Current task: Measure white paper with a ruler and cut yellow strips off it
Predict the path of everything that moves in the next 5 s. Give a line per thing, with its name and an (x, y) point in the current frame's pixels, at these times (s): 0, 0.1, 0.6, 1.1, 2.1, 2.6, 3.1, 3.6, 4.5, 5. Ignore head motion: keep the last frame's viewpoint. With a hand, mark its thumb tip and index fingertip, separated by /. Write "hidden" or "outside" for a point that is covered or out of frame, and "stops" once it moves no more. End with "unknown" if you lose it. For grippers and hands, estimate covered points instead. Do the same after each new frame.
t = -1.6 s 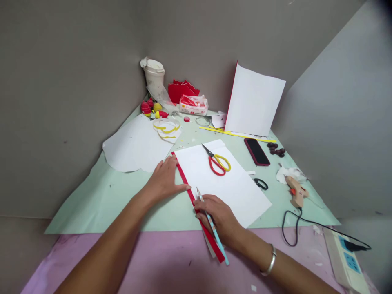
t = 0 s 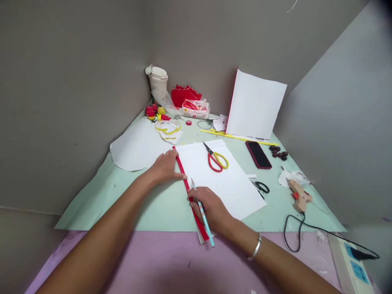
light blue pencil: (202, 212) (202, 212) (202, 212) (202, 213) (204, 214) (201, 206) (199, 205) (199, 206) (200, 207) (213, 196)
left hand: (187, 177)/(181, 157) (187, 178)/(181, 157) (183, 179)/(185, 175) (184, 187)/(189, 180) (184, 190)/(190, 178) (182, 184)/(184, 171) (186, 189)/(185, 170) (190, 205)/(188, 172) (192, 209)/(187, 171) (192, 208)/(186, 171)
right hand: (196, 203)/(188, 201) (196, 203)/(188, 201) (196, 204)/(188, 202) (195, 204)/(187, 202) (196, 214)/(186, 199) (192, 209)/(183, 193) (191, 209)/(183, 193) (192, 215)/(184, 195) (190, 222)/(183, 195) (200, 189)/(192, 184)

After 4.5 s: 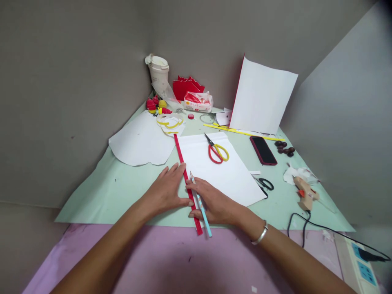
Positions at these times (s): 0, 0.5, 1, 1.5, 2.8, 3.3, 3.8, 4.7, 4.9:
light blue pencil: (201, 203) (214, 192) (212, 178) (207, 170) (208, 172) stops
right hand: (190, 218)/(184, 191) (202, 185)/(193, 180) (197, 174)/(191, 172) (193, 167)/(189, 167) (195, 169)/(189, 170) stops

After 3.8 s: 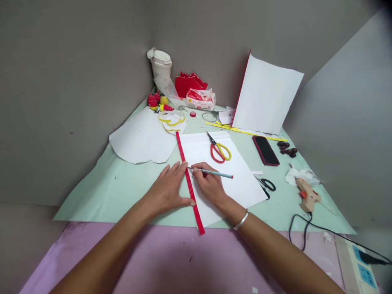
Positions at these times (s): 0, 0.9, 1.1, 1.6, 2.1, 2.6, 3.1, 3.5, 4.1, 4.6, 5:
light blue pencil: (210, 172) (210, 174) (210, 174) (211, 177) (212, 180) (214, 184) (216, 190) (218, 195) (221, 201) (224, 210) (227, 218)
right hand: (197, 168)/(191, 170) (197, 169)/(191, 171) (197, 170)/(191, 171) (198, 172)/(191, 173) (198, 175)/(191, 176) (199, 178)/(193, 180) (201, 183)/(194, 185) (202, 188)/(195, 189) (204, 193)/(197, 194) (206, 200)/(199, 201) (209, 206)/(201, 208)

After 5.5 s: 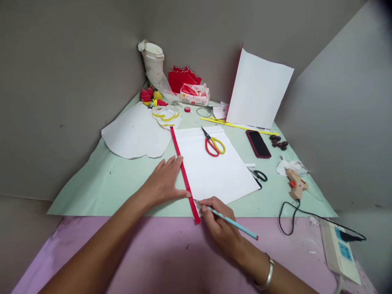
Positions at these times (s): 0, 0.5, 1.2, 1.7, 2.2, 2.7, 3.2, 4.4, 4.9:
red paper strip: (183, 170) (183, 170) (184, 170) (183, 171) (172, 178) (160, 177) (153, 171) (180, 111) (185, 113)
light blue pencil: (226, 219) (230, 230) (237, 242) (236, 239) (215, 220) (189, 219) (167, 218) hidden hidden
left hand: (190, 195)/(185, 158) (190, 195)/(184, 159) (191, 195)/(186, 158) (189, 194)/(185, 159) (168, 157)/(165, 150) (164, 164)/(161, 155) (155, 156)/(147, 148) (182, 95)/(179, 98) (173, 124)/(166, 126)
right hand: (206, 207)/(199, 207) (209, 216)/(200, 217) (212, 224)/(202, 224) (220, 233)/(215, 224) (206, 219)/(198, 214) unknown

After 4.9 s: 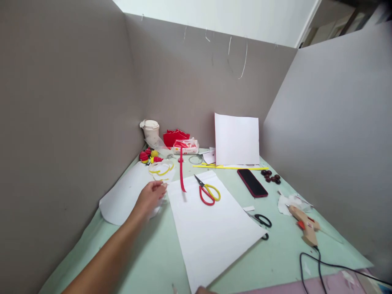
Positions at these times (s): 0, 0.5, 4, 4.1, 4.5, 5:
white paper sheet with yellow back: (209, 219) (209, 219) (214, 229) stops
scissors with red and yellow handles: (203, 186) (203, 186) hidden hidden outside outside
left hand: (169, 182)/(164, 184) (169, 218)/(167, 217) outside outside outside outside
right hand: (229, 251)/(224, 237) (229, 185)/(228, 181) unknown

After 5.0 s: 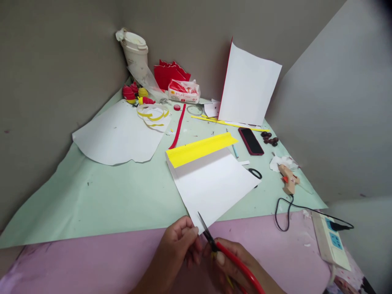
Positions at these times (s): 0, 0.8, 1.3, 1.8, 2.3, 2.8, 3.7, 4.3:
scissors with red and yellow handles: (215, 247) (215, 249) (215, 248) (216, 249) (216, 250) (216, 251) (217, 255) (218, 256)
right hand: (216, 252)/(208, 269) (216, 254)/(211, 270) (214, 255)/(211, 270) (214, 255)/(212, 272) (213, 257)/(212, 272) (213, 263)/(212, 275) (217, 264)/(215, 282) (217, 265)/(217, 281)

